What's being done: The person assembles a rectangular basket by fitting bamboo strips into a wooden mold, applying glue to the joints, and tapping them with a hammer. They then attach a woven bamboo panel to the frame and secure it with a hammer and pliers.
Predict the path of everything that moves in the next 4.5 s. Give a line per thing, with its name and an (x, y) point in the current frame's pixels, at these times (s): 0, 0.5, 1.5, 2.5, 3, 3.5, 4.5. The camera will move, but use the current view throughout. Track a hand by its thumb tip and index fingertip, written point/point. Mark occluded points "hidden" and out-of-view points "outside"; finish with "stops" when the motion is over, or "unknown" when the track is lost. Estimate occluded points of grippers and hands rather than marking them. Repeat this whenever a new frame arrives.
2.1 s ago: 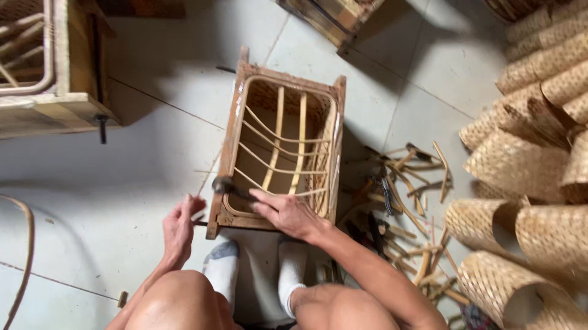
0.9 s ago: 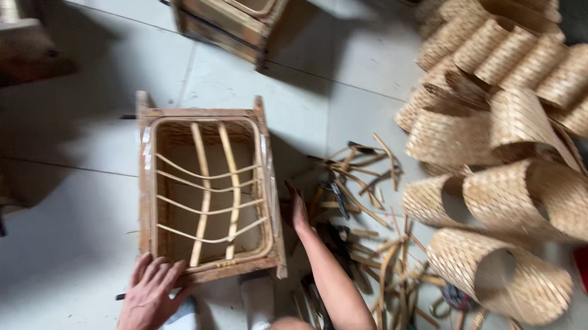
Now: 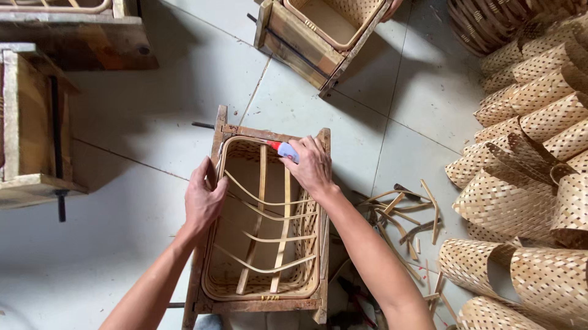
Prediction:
small glue bottle with red cap: (286, 150) (274, 148) (297, 152) (313, 152) (325, 154) (346, 164) (329, 198)
right hand: (282, 162)/(289, 147) (273, 158)/(276, 139) (295, 160)/(298, 145) (315, 158)/(317, 147) (328, 158)/(329, 151) (343, 171)/(349, 164) (333, 193)/(324, 201)

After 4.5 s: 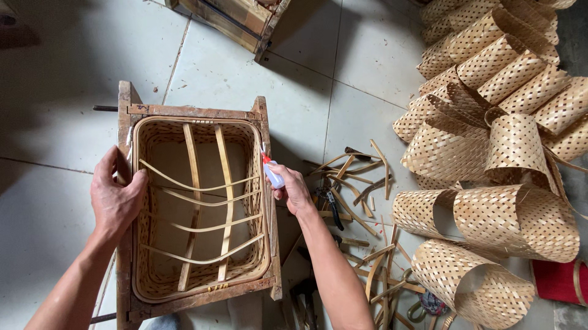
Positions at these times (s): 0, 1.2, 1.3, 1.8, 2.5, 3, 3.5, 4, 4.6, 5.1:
small glue bottle with red cap: (273, 172) (275, 225) (274, 227) (278, 251) (280, 272) (282, 296) (281, 280) (277, 287) (256, 292) (242, 294)
wooden mold holding a ribbed bamboo basket: (199, 205) (200, 201) (199, 200) (200, 198) (199, 192) (199, 194) (201, 191) (200, 193) stops
left hand: (141, 173)/(115, 147) (140, 171)/(117, 148) (138, 171)/(118, 151) (141, 175)/(111, 155) (132, 278)/(121, 254) (142, 286)/(123, 259) (155, 292)/(131, 262) stops
right hand: (275, 166)/(269, 176) (275, 219)/(271, 230) (275, 220)/(271, 231) (278, 246)/(273, 254) (280, 266)/(276, 275) (278, 297)/(279, 291) (280, 288)/(282, 267) (275, 295)/(277, 276) (255, 302)/(256, 283) (241, 304)/(241, 286)

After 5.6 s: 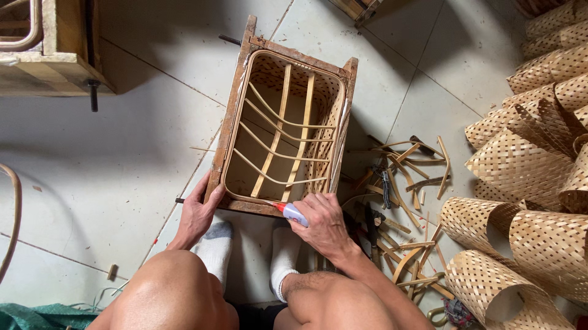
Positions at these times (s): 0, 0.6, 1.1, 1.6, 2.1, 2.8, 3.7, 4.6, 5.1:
small glue bottle with red cap: (293, 213) (270, 211) (277, 195) (239, 152) (231, 155) (248, 126) (251, 104) (252, 88) (254, 67)
left hand: (220, 188)/(213, 170) (209, 185)/(211, 172) (206, 184)/(212, 172) (202, 184)/(211, 173) (202, 184)/(209, 172) (203, 186)/(210, 174) (205, 189)/(211, 177) stops
right hand: (291, 217)/(295, 207) (268, 217)/(273, 207) (277, 204)/(279, 186) (244, 147)/(235, 139) (237, 151)/(227, 143) (253, 120)/(246, 114) (254, 98)/(250, 93) (257, 79)/(249, 75) (259, 61)/(253, 55)

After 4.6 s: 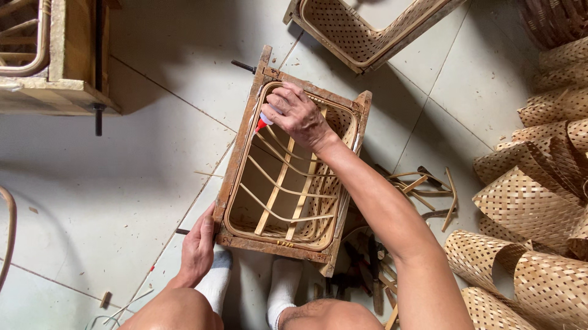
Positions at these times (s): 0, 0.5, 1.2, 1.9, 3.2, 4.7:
small glue bottle with red cap: (266, 117) (270, 95) (279, 71) (313, 98) (337, 103) (352, 168)
wooden mold holding a ribbed bamboo basket: (292, 165) (289, 166) (288, 167) (285, 166) (283, 165) (280, 164)
left hand: (209, 220)/(214, 203) (207, 221)/(213, 205) (204, 222)/(210, 208) (204, 219)/(210, 205) (201, 217)/(207, 204) (197, 217)/(202, 203)
right hand: (272, 108)/(264, 105) (276, 89)/(270, 84) (287, 63)/(282, 59) (315, 107)/(318, 93) (341, 109)/(344, 102) (359, 163)/(345, 170)

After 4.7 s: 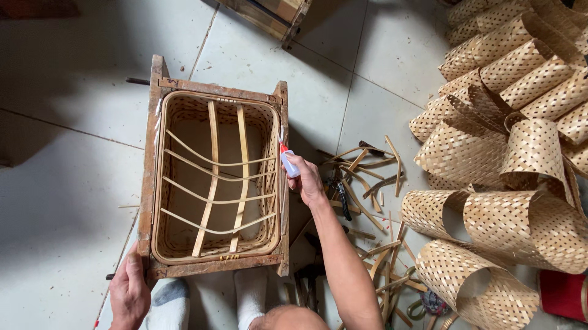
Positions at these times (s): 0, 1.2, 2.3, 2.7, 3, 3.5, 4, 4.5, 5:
small glue bottle with red cap: (289, 162) (288, 227) (289, 259) (284, 260) (269, 259) (254, 260) (233, 262) (222, 262) (274, 175)
left hand: (133, 257)/(140, 240) (133, 252)/(141, 235) (171, 261)/(144, 229) (172, 260)/(146, 229) (175, 261)/(147, 230) (175, 263)/(147, 230) (174, 263)/(146, 230) (175, 263)/(146, 230) (155, 257)/(147, 235)
right hand: (293, 156)/(284, 165) (291, 222)/(283, 232) (287, 267)/(291, 247) (281, 268)/(285, 248) (268, 267)/(269, 248) (254, 268)/(254, 249) (234, 269)/(231, 251) (224, 268)/(219, 250) (264, 185)/(272, 167)

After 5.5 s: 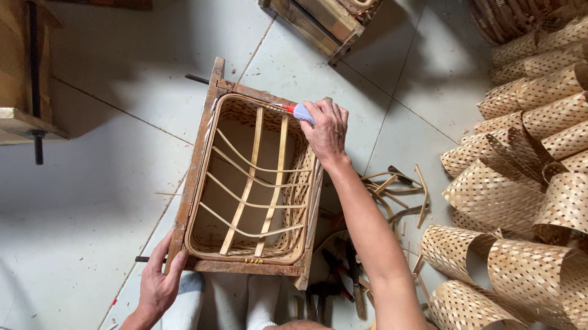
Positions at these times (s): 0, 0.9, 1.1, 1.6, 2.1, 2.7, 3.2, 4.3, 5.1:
small glue bottle with red cap: (301, 112) (307, 115) (283, 119) (216, 174) (204, 190) (209, 164) (210, 169) (359, 125) (344, 156)
wooden mold holding a ribbed bamboo basket: (254, 179) (253, 180) (255, 182) (257, 179) (258, 178) (256, 179) (256, 180) (250, 183) (243, 191)
left hand: (182, 254)/(172, 230) (182, 254)/(172, 230) (181, 254)/(172, 230) (174, 253)/(171, 230) (173, 252)/(171, 230) (174, 252)/(171, 229) (175, 251)/(171, 229) (144, 224)/(166, 219) (198, 81)/(211, 100)
right hand: (302, 121)/(305, 104) (307, 122)/(308, 109) (285, 129)/(285, 112) (221, 165)/(212, 161) (213, 181)/(196, 179) (215, 156)/(203, 153) (219, 161)/(203, 157) (347, 127)/(352, 126) (325, 157)/(321, 160)

